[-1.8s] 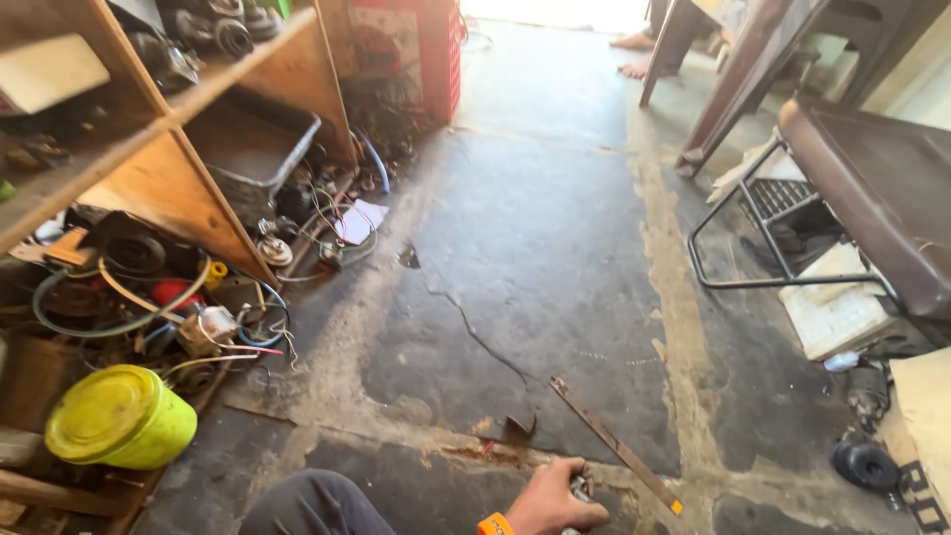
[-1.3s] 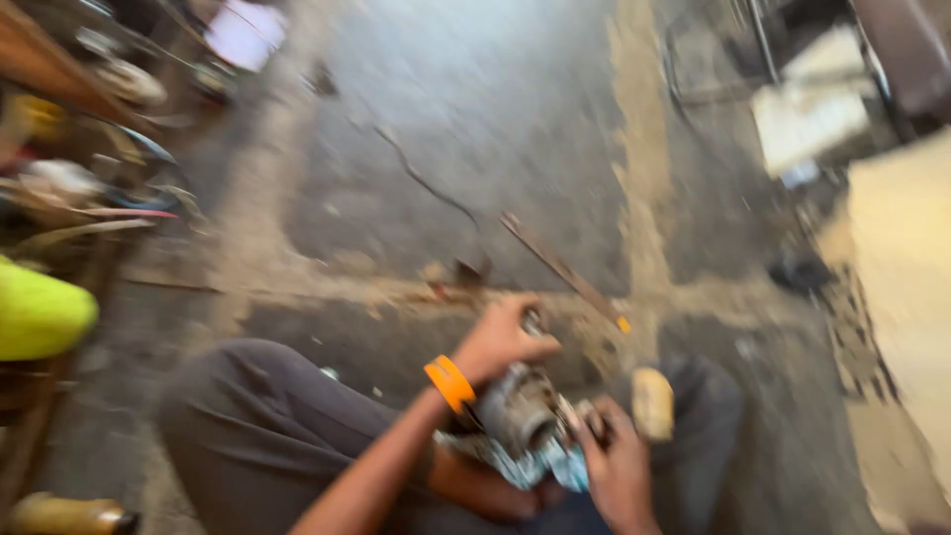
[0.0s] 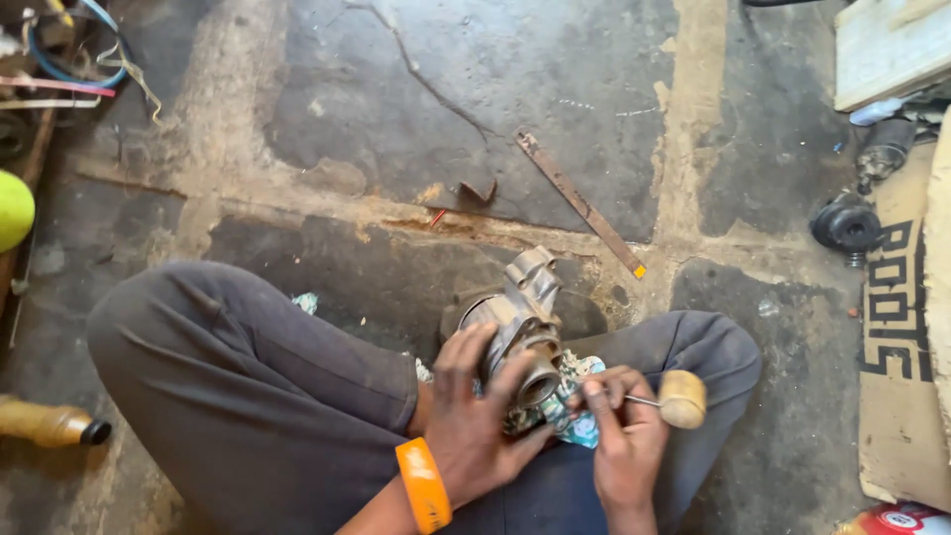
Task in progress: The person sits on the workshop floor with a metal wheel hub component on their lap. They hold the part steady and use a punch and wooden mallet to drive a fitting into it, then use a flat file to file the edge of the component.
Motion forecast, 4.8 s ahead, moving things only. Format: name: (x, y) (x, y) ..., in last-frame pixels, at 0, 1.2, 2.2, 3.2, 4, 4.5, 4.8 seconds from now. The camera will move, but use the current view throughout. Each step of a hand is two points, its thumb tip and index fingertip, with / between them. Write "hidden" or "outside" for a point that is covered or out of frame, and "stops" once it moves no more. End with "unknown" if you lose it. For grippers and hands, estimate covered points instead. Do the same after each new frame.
grey cast metal hub housing: (514, 327) (500, 335) stops
tan mallet-like tool with thin metal rod: (679, 398) (660, 372) (652, 404) (641, 405) (635, 401) (627, 407) (637, 405)
left hand: (539, 417)/(525, 347) (493, 395)/(507, 295) (495, 391)/(494, 284) stops
right hand: (593, 384)/(608, 401) (550, 370)/(556, 355) (546, 371)/(556, 361) (538, 370)/(543, 361) stops

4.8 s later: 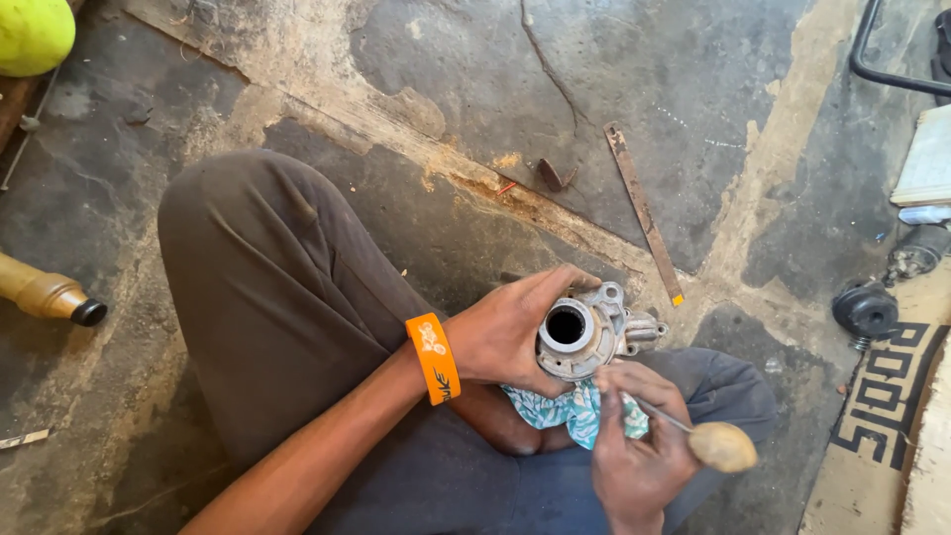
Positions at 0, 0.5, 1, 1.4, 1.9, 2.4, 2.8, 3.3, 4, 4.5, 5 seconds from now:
tan mallet-like tool with thin metal rod: (718, 444) (713, 450) (716, 448) (721, 453) (719, 450) (737, 443) (731, 422) (727, 433) stops

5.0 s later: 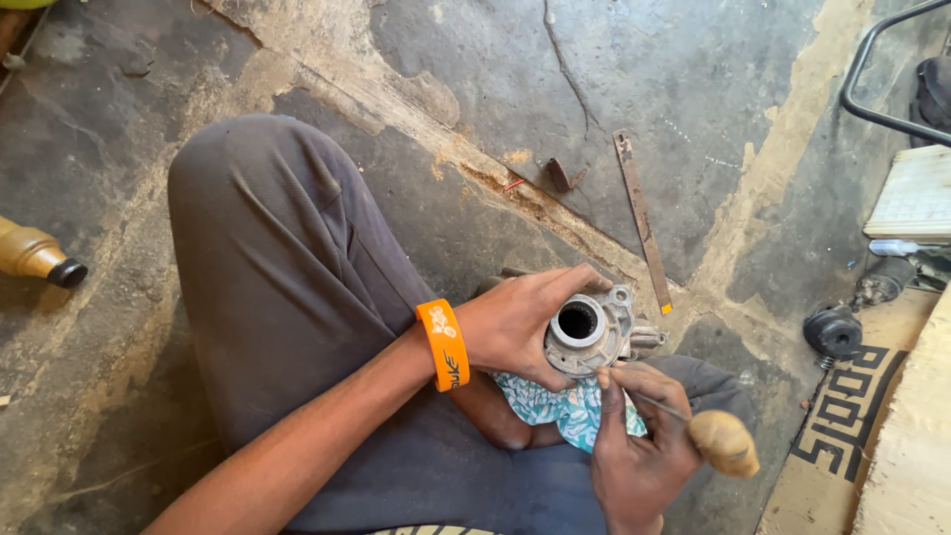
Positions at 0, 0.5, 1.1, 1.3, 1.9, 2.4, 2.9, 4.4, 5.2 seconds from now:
right hand: (607, 378)/(623, 373) (606, 376)/(624, 369) (605, 370)/(624, 364) (609, 368)/(626, 363) (609, 369)/(624, 363) (621, 366)/(638, 362) (596, 329)/(605, 319) (617, 368)/(632, 357) (617, 370)/(633, 361)

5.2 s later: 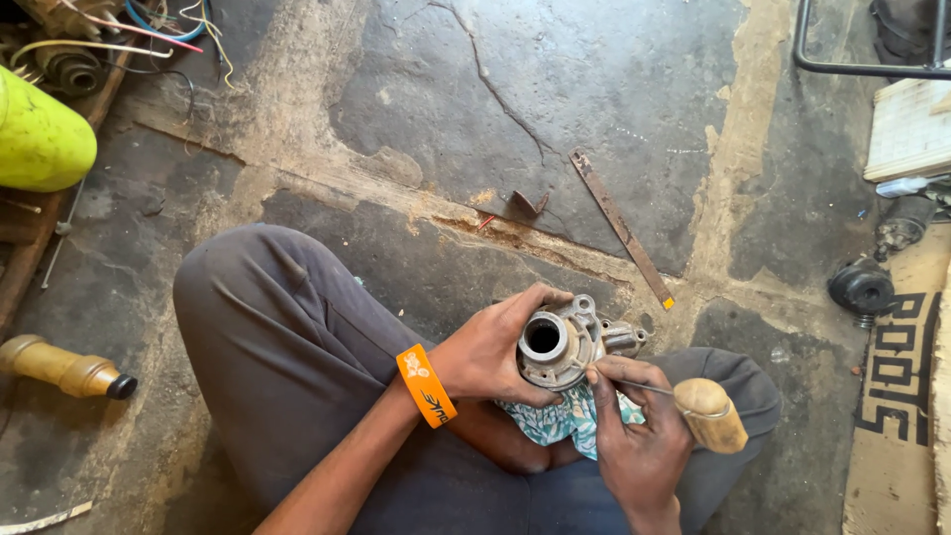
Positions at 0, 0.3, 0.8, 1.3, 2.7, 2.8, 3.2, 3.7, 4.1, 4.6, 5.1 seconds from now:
tan mallet-like tool with thin metal rod: (707, 413) (710, 410) (702, 419) (705, 430) (707, 426) (708, 428) (707, 427) (711, 416) (722, 369) stops
right hand: (595, 376)/(607, 364) (596, 374)/(608, 362) (591, 374)/(602, 366) (595, 375)/(608, 367) (593, 380)/(606, 373) (594, 380)/(606, 373) (593, 379)/(607, 372) (598, 373)/(608, 367) (604, 361)/(613, 353) (609, 359)/(618, 349) (608, 367)/(615, 356)

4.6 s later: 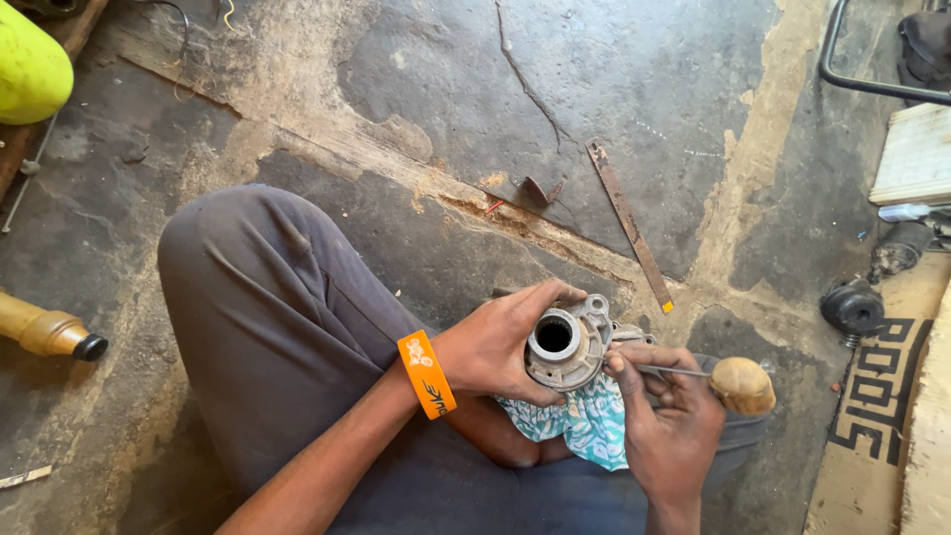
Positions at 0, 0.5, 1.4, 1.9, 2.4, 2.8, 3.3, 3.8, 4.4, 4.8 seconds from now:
tan mallet-like tool with thin metal rod: (739, 385) (737, 391) (740, 406) (739, 408) (741, 408) (741, 411) (740, 413) (738, 407) (739, 373) (736, 367)

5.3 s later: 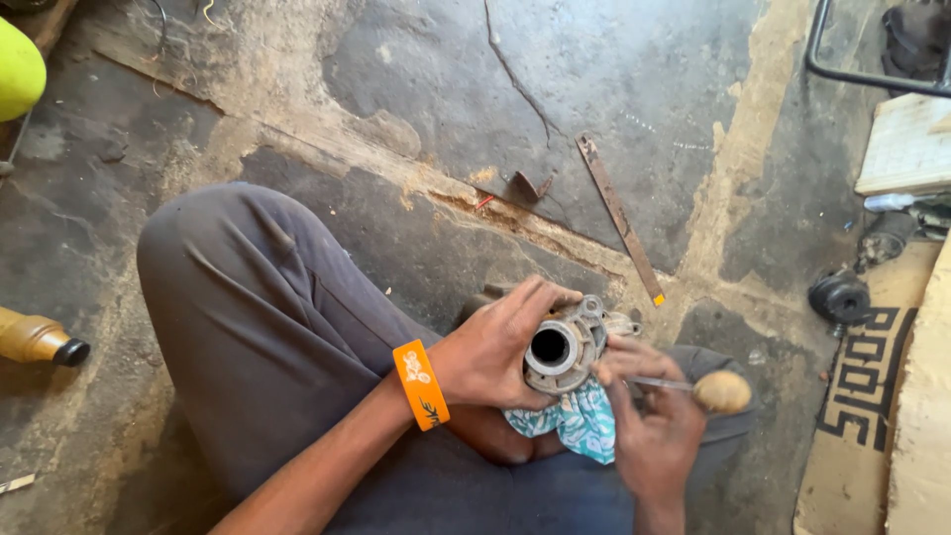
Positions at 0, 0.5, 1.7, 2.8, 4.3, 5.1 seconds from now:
tan mallet-like tool with thin metal rod: (719, 391) (714, 394) (705, 399) (696, 391) (710, 418) (706, 406)

